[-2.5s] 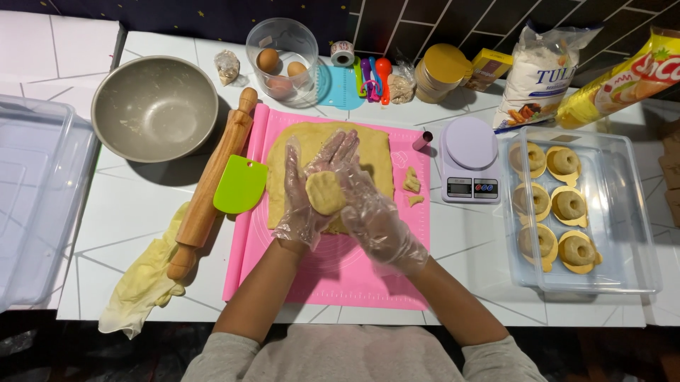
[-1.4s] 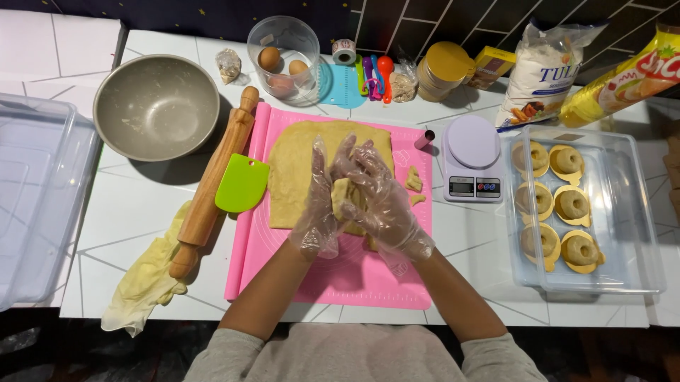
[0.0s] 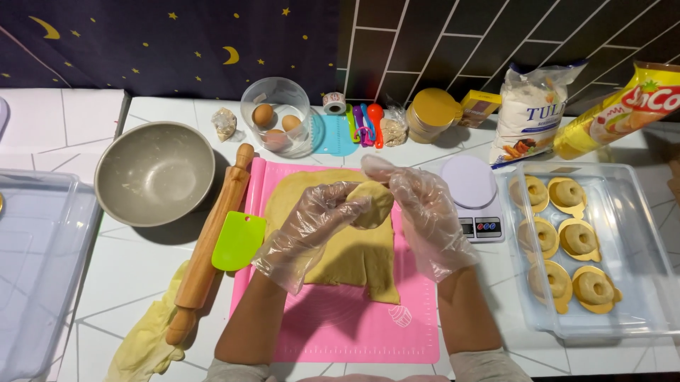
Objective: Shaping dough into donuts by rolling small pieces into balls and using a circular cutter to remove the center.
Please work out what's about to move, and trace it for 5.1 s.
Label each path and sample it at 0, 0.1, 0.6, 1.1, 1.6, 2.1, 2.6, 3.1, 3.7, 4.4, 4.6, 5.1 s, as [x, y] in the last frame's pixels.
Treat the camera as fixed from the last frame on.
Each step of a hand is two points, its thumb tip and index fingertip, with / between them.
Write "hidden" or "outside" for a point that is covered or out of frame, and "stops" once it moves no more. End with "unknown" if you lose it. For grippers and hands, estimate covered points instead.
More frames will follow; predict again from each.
small dough ball: [370, 204] [367, 203] [369, 190] [366, 190] [366, 186] [367, 187] [366, 189] [370, 191] [367, 181] [362, 181] [359, 179] [355, 172]
left hand: [366, 207]/[378, 196] [361, 204]/[371, 191] [371, 195]/[369, 184] [366, 191]/[362, 177] [361, 190]/[357, 170] [365, 193]/[360, 175] [363, 197]/[361, 176] [365, 193]/[363, 176] [357, 184]/[354, 169] [355, 188]/[347, 171] [356, 183]/[346, 159] [351, 181]/[344, 156]
right hand: [401, 180]/[367, 179] [394, 182]/[363, 182] [387, 183]/[382, 192] [381, 185]/[376, 172] [394, 171]/[379, 171] [390, 182]/[382, 172] [418, 184]/[394, 157] [382, 181]/[376, 171] [387, 179]/[384, 167] [387, 183]/[383, 172] [397, 171]/[386, 159] [382, 187]/[381, 156]

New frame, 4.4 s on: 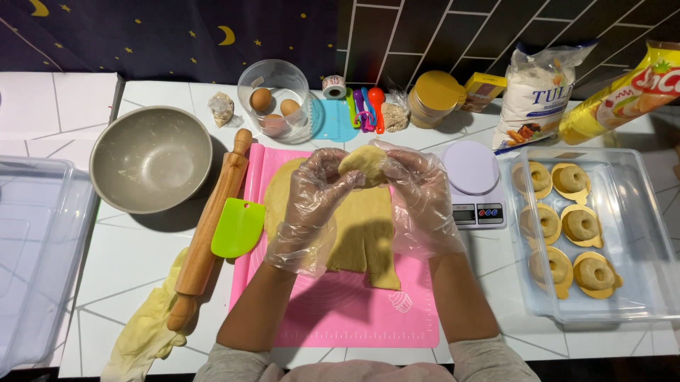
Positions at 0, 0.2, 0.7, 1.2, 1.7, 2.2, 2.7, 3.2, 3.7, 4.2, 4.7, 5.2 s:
small dough ball: [364, 166] [361, 163] [357, 155] [372, 179] [368, 178] [373, 176] [367, 180] [370, 179] [371, 174] [365, 170] [367, 162] [370, 173]
left hand: [356, 172]/[348, 156] [357, 167]/[348, 142] [353, 165]/[345, 139] [366, 176]/[363, 161] [357, 167]/[358, 159] [365, 172]/[364, 159] [371, 180]/[363, 157] [369, 176]/[368, 164] [361, 172]/[362, 159] [353, 163]/[354, 151] [353, 162]/[354, 146] [367, 174]/[363, 157]
right hand: [390, 167]/[386, 155] [401, 154]/[389, 142] [385, 171]/[383, 138] [387, 164]/[377, 155] [371, 167]/[373, 171] [395, 164]/[380, 144] [385, 179]/[387, 156] [378, 166]/[371, 167] [395, 157]/[385, 152] [381, 168]/[384, 150] [377, 164]/[375, 160] [383, 167]/[375, 153]

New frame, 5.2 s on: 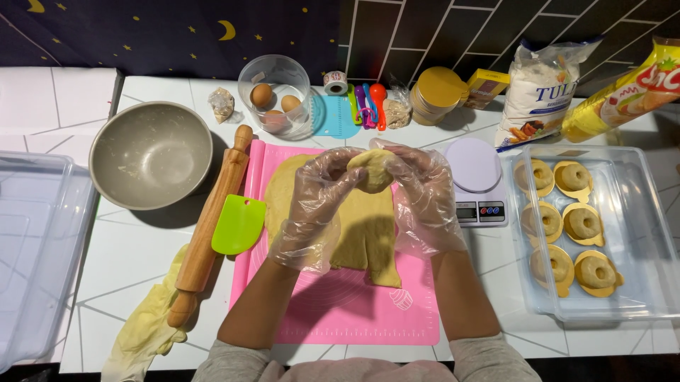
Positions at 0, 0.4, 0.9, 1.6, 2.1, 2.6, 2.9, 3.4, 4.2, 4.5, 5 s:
small dough ball: [372, 170] [368, 162] [367, 164] [368, 170] [367, 172] [372, 173] [367, 163] [370, 165] [376, 162] [443, 98] [436, 84]
left hand: [369, 171]/[365, 154] [363, 166]/[359, 146] [366, 172]/[361, 147] [365, 170]/[363, 158] [365, 170]/[363, 158] [371, 171]/[372, 158] [358, 161]/[359, 148] [357, 160]/[360, 148] [356, 155]/[356, 145] [336, 148]/[339, 134] [340, 148]/[342, 136]
right hand: [385, 163]/[377, 149] [381, 164]/[373, 156] [383, 158]/[380, 156] [399, 156]/[390, 153] [393, 161]/[381, 158] [387, 164]/[388, 163] [388, 152]/[380, 161] [384, 158]/[379, 162] [403, 152]/[402, 141] [458, 92]/[458, 83] [451, 68]/[449, 70]

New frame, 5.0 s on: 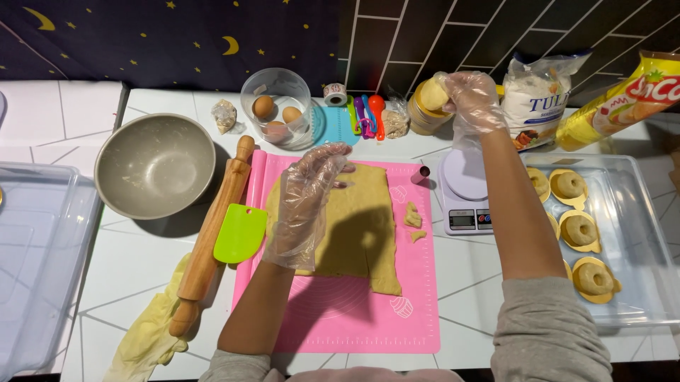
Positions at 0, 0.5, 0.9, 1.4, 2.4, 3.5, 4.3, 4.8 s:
small dough ball: [433, 94] [435, 95] [435, 95] [427, 98] [369, 181] [341, 252] [328, 222] [330, 225]
round gold cardboard base: [435, 99] [435, 99] [436, 100] [437, 100] [365, 196] [335, 269] [323, 232] [320, 236]
small metal cylindrical cutter: [421, 174] [421, 174] [421, 174] [421, 174] [421, 174] [421, 174] [421, 174] [393, 192]
left hand: [341, 157]/[343, 145] [334, 158]/[342, 146] [354, 150]/[357, 143] [417, 113]/[412, 112] [351, 166]/[363, 164] [343, 241]/[355, 237] [300, 204]/[336, 194] [302, 206]/[338, 193]
right hand: [447, 80]/[446, 81] [480, 59]/[478, 76] [467, 96]/[463, 89] [450, 106]/[456, 101] [391, 183]/[390, 185] [373, 254]/[349, 229] [395, 197]/[404, 187] [388, 197]/[394, 197]

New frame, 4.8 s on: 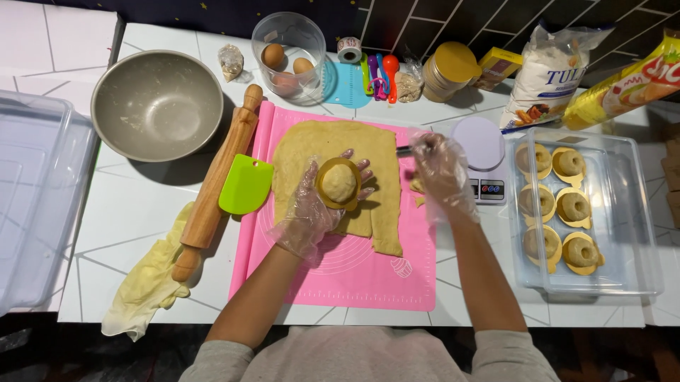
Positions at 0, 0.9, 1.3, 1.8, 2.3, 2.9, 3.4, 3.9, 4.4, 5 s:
small metal cylindrical cutter: [407, 152] [353, 189] [350, 188] stops
left hand: [312, 160]/[349, 151] [311, 163]/[347, 150] [315, 164]/[349, 152] [318, 170]/[350, 157] [319, 167]/[350, 155] [307, 158]/[345, 149] [308, 162]/[341, 149] [325, 168]/[336, 144] [305, 164]/[351, 153] [321, 166]/[336, 146]
right hand: [402, 157]/[407, 157] [346, 193]/[353, 178] [341, 191]/[355, 174] [339, 191]/[348, 183] [339, 193]/[346, 180] [351, 198]/[357, 186] [344, 198]/[352, 194] [350, 195]/[354, 192] [340, 198]/[351, 182] [339, 193]/[342, 177]

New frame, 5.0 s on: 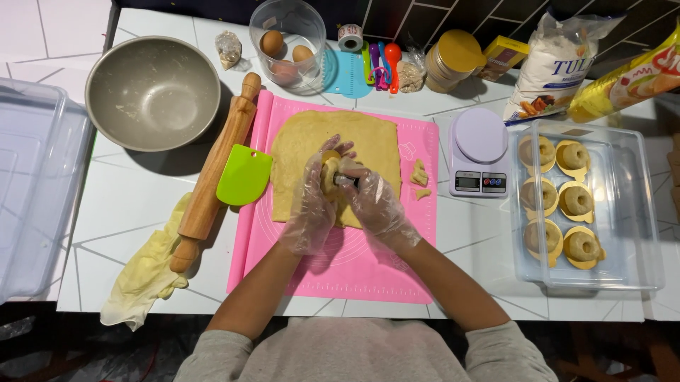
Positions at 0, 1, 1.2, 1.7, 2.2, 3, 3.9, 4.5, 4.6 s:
left hand: [320, 158]/[335, 138] [329, 160]/[336, 141] [322, 155]/[342, 142] [316, 157]/[337, 142] [312, 155]/[348, 147] [311, 152]/[344, 145] [321, 158]/[334, 139] [304, 153]/[334, 140] [308, 155]/[345, 144]
right hand: [338, 185]/[342, 169] [341, 179]/[344, 173] [337, 183]/[344, 166] [339, 187]/[341, 171] [347, 186]/[347, 168] [338, 175]/[335, 164] [340, 184]/[347, 167] [354, 185]/[360, 189] [352, 184]/[357, 187]

